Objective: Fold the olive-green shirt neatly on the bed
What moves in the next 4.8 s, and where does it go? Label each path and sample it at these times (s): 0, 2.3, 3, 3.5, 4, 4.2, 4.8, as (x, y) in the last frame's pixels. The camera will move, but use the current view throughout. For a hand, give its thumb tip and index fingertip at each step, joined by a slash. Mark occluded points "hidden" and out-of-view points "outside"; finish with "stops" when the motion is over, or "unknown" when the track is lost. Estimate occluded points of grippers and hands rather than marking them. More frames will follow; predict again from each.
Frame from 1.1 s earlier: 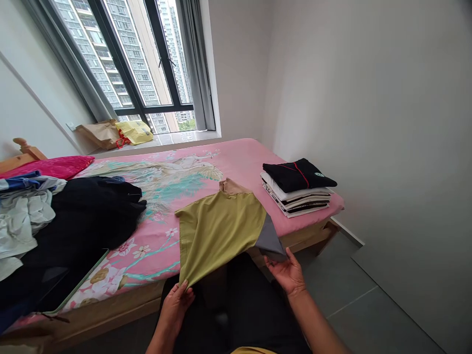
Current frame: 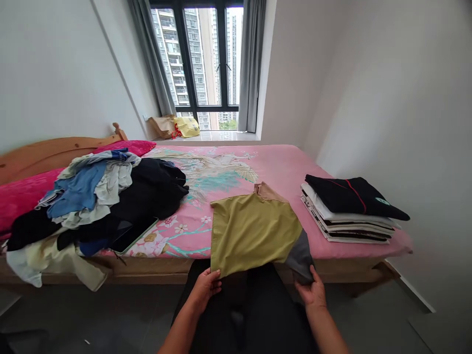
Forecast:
olive-green shirt with grey and tan sleeves: (255, 232) (242, 179) (247, 220) stops
left hand: (222, 270)/(219, 269) (200, 193)/(200, 197) (209, 245)/(204, 253) (209, 246)/(205, 255) (204, 232)/(203, 231) stops

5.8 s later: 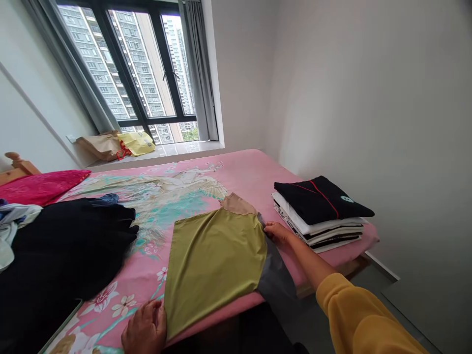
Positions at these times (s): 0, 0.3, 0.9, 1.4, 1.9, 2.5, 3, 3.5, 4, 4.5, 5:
left hand: (160, 307)/(158, 302) (160, 307)/(159, 303) (160, 309)/(159, 302) (160, 309)/(159, 302) (160, 310)/(159, 303) (163, 313)/(159, 307) (161, 314)/(158, 306) stops
right hand: (265, 231)/(265, 230) (266, 230)/(266, 228) (285, 241)/(287, 242) (294, 273)/(300, 283) (292, 274)/(291, 273) (253, 251)/(249, 245) (259, 230)/(259, 225) (256, 226)/(257, 221) (247, 226)/(250, 220) (221, 243)/(220, 234) (221, 258)/(221, 253)

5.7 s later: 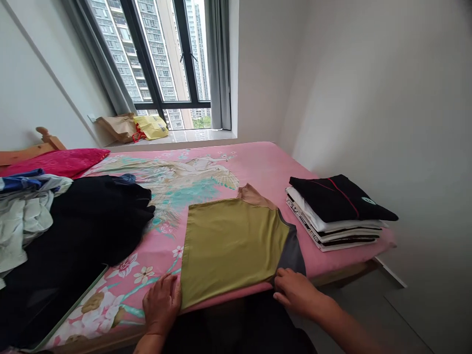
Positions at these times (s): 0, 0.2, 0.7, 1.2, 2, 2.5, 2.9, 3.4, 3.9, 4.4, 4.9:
olive-green shirt with grey and tan sleeves: (232, 245) (233, 243) (234, 241) (234, 242) (232, 245) (232, 245) (232, 243) (230, 233) stops
left hand: (176, 282)/(174, 277) (191, 272)/(192, 268) (221, 262)/(218, 247) (224, 263)/(219, 247) (297, 296)/(302, 277) (205, 233)/(200, 224) (196, 215)/(187, 210) (193, 208)/(191, 208) unknown
right hand: (277, 293)/(280, 294) (269, 257)/(265, 255) (291, 242)/(293, 233) (288, 242)/(293, 232) (268, 239)/(265, 229) (265, 215)/(266, 208) (262, 205)/(265, 200) (266, 198)/(266, 199) (262, 195)/(265, 198) stops

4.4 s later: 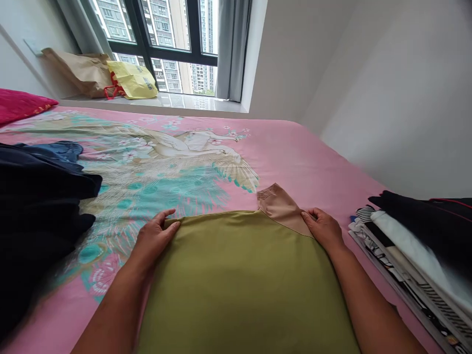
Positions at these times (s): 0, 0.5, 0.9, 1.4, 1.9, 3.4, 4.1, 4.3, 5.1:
olive-green shirt with grey and tan sleeves: (246, 290) (248, 291) (249, 298) (229, 290) (243, 300) outside outside outside outside
left hand: (179, 222)/(174, 210) (177, 218)/(174, 222) (176, 221)/(176, 221) (170, 228)/(171, 213) (175, 245)/(173, 218) outside outside outside unknown
right hand: (303, 213)/(305, 218) (302, 215)/(306, 218) (304, 215)/(308, 218) (188, 219)/(188, 212) (175, 218)/(179, 222) (142, 224)/(160, 210) outside outside outside

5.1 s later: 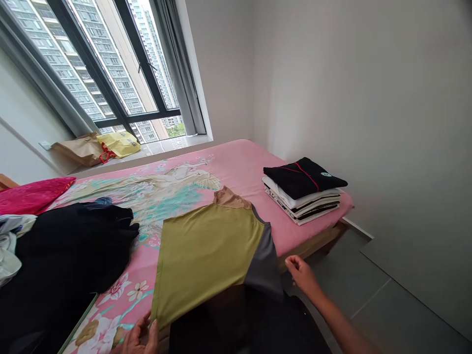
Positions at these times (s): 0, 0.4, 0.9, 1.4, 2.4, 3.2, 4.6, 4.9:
olive-green shirt with grey and tan sleeves: (208, 256) (207, 252) (210, 249) (211, 252) (212, 254) (213, 255) (206, 237) (207, 239)
left hand: (155, 321)/(150, 313) (230, 265)/(232, 255) (245, 254)/(243, 241) (244, 255)/(242, 243) (157, 331)/(158, 309) (153, 334)/(161, 317) (160, 274)/(158, 285) (161, 276)/(160, 285)
right hand: (286, 261)/(286, 266) (273, 240)/(275, 249) (271, 241)/(274, 250) (259, 238)/(253, 234) (273, 287)/(271, 279) (273, 278)/(267, 277) (263, 230)/(262, 231) (263, 231)/(263, 231)

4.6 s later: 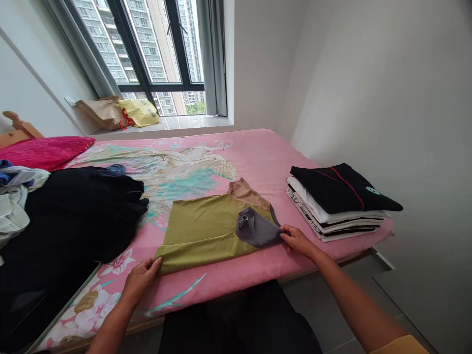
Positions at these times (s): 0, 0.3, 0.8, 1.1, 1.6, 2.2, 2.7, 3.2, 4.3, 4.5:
olive-green shirt with grey and tan sleeves: (217, 230) (217, 232) (217, 233) (218, 245) (218, 244) (216, 243) (218, 243) (216, 244) (215, 242) (213, 241)
left hand: (163, 258)/(160, 268) (164, 260)/(162, 268) (162, 264)/(161, 270) (161, 282)/(157, 290) (166, 285)/(166, 274) (252, 267)/(253, 249) (253, 269)/(253, 250) (252, 264)/(244, 245) (250, 253)/(246, 235) (250, 252)/(246, 235)
right hand: (281, 236)/(279, 236) (281, 237)/(280, 236) (282, 236)/(282, 239) (289, 248)/(290, 252) (302, 251)/(299, 245) (307, 248)/(301, 245) (307, 255)/(301, 253) (275, 249)/(267, 243) (268, 232)/(267, 229) (268, 228)/(268, 230)

